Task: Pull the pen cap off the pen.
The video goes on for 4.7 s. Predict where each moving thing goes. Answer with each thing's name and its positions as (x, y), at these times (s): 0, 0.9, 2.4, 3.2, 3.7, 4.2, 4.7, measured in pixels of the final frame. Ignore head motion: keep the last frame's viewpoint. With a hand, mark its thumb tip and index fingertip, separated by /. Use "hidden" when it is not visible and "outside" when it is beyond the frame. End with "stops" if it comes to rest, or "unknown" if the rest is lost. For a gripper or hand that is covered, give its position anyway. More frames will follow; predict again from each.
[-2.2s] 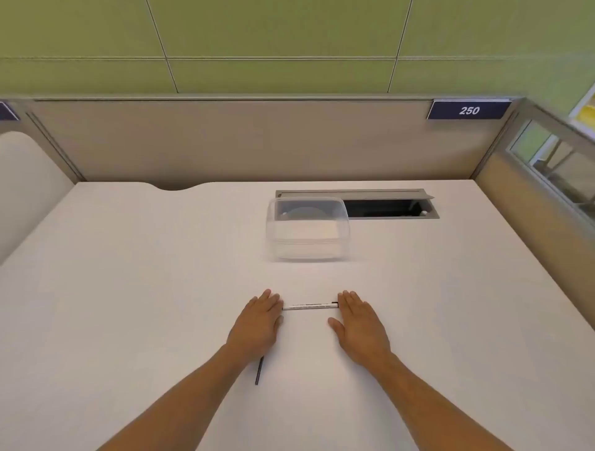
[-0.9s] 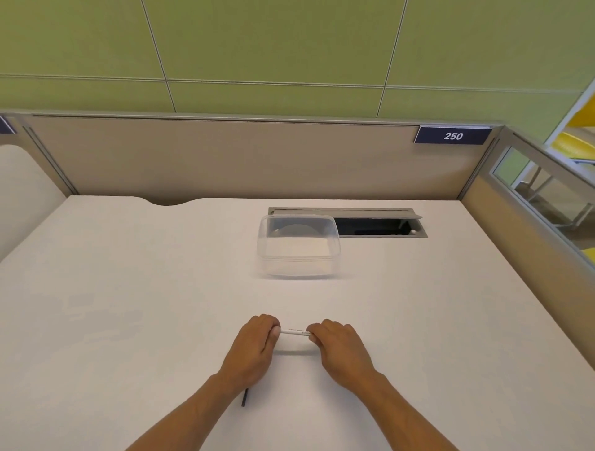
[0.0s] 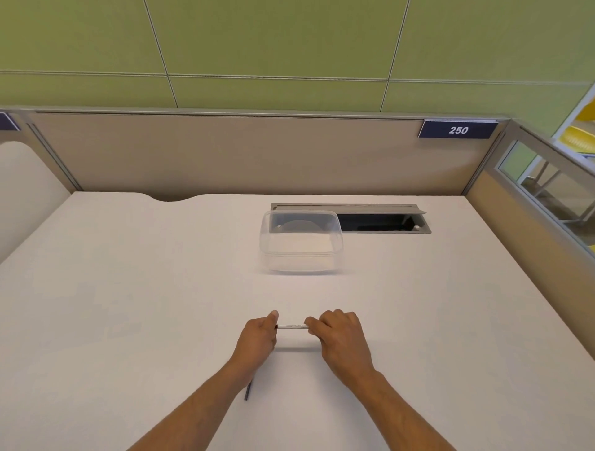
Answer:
left hand: (277, 310)/(265, 334) (280, 318)/(281, 334) (281, 310)/(277, 341) (283, 316)/(283, 332) (279, 314)/(281, 330) (281, 309)/(279, 341) (279, 312)/(274, 338)

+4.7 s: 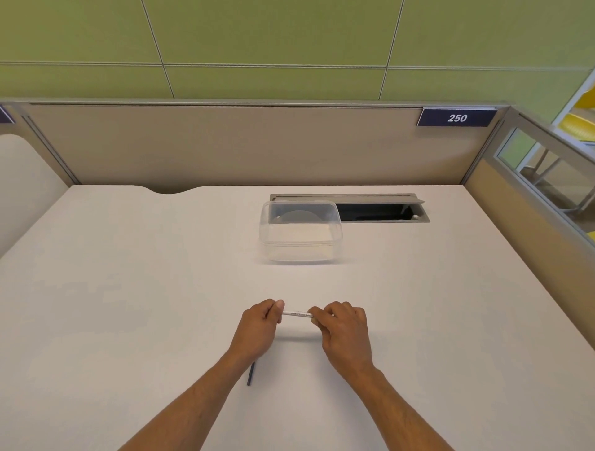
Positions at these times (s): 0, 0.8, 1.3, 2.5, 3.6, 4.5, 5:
white pen barrel with black end: (317, 316) (322, 315) (326, 318) (328, 317) (329, 319) stops
short black pen cap: hidden hidden hidden hidden hidden (288, 318) (278, 310)
left hand: (280, 300)/(275, 325) (286, 300)/(280, 329) (291, 305)/(284, 330) (291, 308)/(293, 321) (290, 313)/(292, 318) (289, 306)/(285, 332) (276, 301)/(277, 325)
right hand: (318, 322)/(312, 317) (324, 321)/(316, 316) (327, 323)/(320, 317) (329, 322)/(322, 316) (332, 324)/(324, 318) (328, 324)/(321, 319) (333, 323)/(325, 318)

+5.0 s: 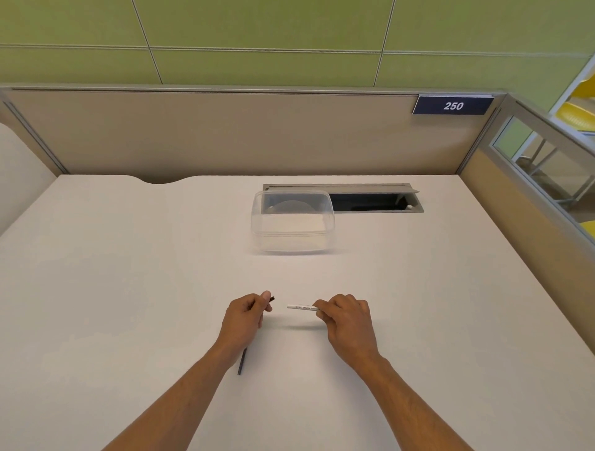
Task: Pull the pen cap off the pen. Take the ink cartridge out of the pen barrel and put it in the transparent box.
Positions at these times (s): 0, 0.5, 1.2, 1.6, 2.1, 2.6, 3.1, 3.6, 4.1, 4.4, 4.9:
white pen barrel with black end: (323, 310) (323, 311) (322, 315) (319, 319) (311, 327) (320, 297) (309, 299) (305, 300) (322, 295) (338, 299) (343, 302)
short black pen cap: (269, 300) (251, 299) (254, 302) stops
left hand: (267, 291)/(268, 315) (261, 299)/(259, 300) (259, 303)/(261, 300) (241, 299)/(239, 291) (234, 312)/(231, 292) (238, 318)/(230, 292) (238, 317)/(230, 293) (238, 317)/(230, 293) (237, 317)/(232, 291) (255, 312)/(254, 301) (303, 319)/(306, 314)
right hand: (324, 313)/(316, 307) (324, 315)/(317, 309) (322, 317)/(314, 313) (318, 319)/(311, 315) (322, 312)/(307, 309) (309, 297)/(303, 304) (308, 304)/(302, 314) (302, 303)/(300, 309) (312, 296)/(307, 306) (327, 296)/(319, 306) (334, 299)/(325, 307)

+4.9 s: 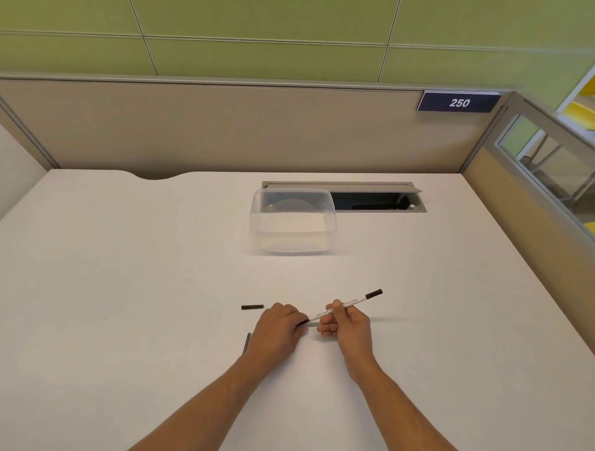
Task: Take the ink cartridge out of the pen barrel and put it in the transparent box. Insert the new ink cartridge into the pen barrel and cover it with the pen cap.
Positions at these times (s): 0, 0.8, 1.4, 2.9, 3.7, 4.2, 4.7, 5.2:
white pen barrel with black end: (345, 306) (332, 304) (323, 313) (324, 316) (324, 314) (322, 314) (330, 297) (333, 310)
thin dark ink cartridge: (309, 321) (282, 294) (287, 225) stops
thin dark ink cartridge: (245, 346) (245, 346) (245, 346) (245, 346) (245, 346) (245, 344) (255, 341) (273, 312)
left hand: (304, 324)/(306, 318) (277, 301)/(276, 298) (283, 230)/(282, 227) (234, 261)/(228, 256) (254, 336)/(238, 341) (244, 340)/(238, 349) (255, 331)/(251, 340) (269, 303)/(269, 312)
right hand: (336, 303)/(326, 311) (324, 303)/(340, 327) (321, 315)/(334, 329) (337, 309)/(340, 295) (320, 312)/(332, 320) (328, 319)/(330, 323) (325, 301)/(322, 312) (325, 309)/(317, 317)

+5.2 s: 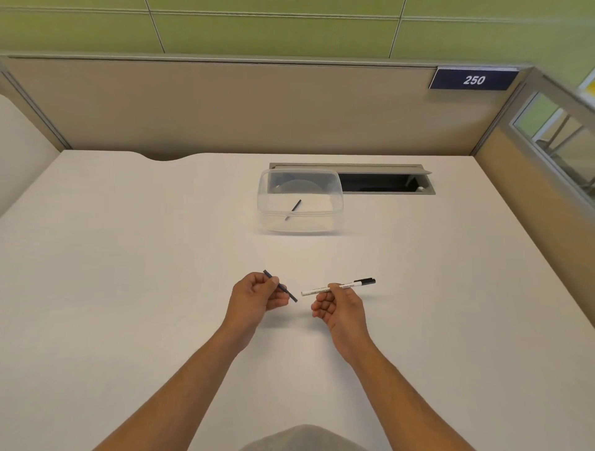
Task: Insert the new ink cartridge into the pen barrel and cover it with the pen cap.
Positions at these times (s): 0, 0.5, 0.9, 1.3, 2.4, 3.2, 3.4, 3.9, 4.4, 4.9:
short black pen cap: (259, 283) (259, 283) (259, 283) (259, 283) (262, 289) (287, 283) (291, 286) stops
thin dark ink cartridge: (280, 285) (277, 280) (284, 282) (295, 287) (308, 278) (303, 282) hidden hidden hidden hidden
left hand: (276, 278)/(276, 286) (270, 275)/(272, 279) (276, 280)/(280, 282) (290, 291)/(298, 280) (255, 293)/(257, 288) (281, 286)/(288, 283) (284, 288)/(292, 284) (284, 288)/(295, 283) (275, 291)/(299, 284) (282, 291)/(298, 285)
right hand: (330, 285)/(323, 292) (329, 284)/(320, 291) (329, 282)/(320, 287) (320, 283)/(306, 287) (330, 283)/(322, 285) (328, 284)/(321, 287) stops

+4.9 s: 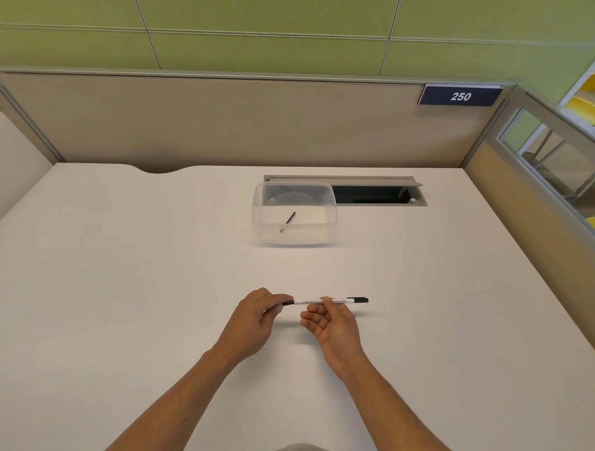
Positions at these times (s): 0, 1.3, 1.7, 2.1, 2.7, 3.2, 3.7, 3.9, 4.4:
white pen barrel with black end: (331, 301) (328, 298) (328, 295) (326, 295) (329, 295) (328, 294) (326, 296) (327, 297) (318, 303)
left hand: (276, 304)/(292, 298) (292, 310)/(295, 301) (286, 296)/(283, 304) (281, 283)/(277, 314) (282, 292)/(286, 302) (282, 294)/(284, 313) (280, 302)/(283, 303) (283, 300)/(288, 308) (278, 288)/(276, 313)
right hand: (322, 298)/(314, 303) (319, 295)/(312, 303) (318, 292)/(310, 298) (317, 291)/(309, 296) (320, 291)/(311, 297) (320, 290)/(311, 298) (318, 292)/(309, 300) (318, 292)/(308, 300) (289, 308)/(295, 302)

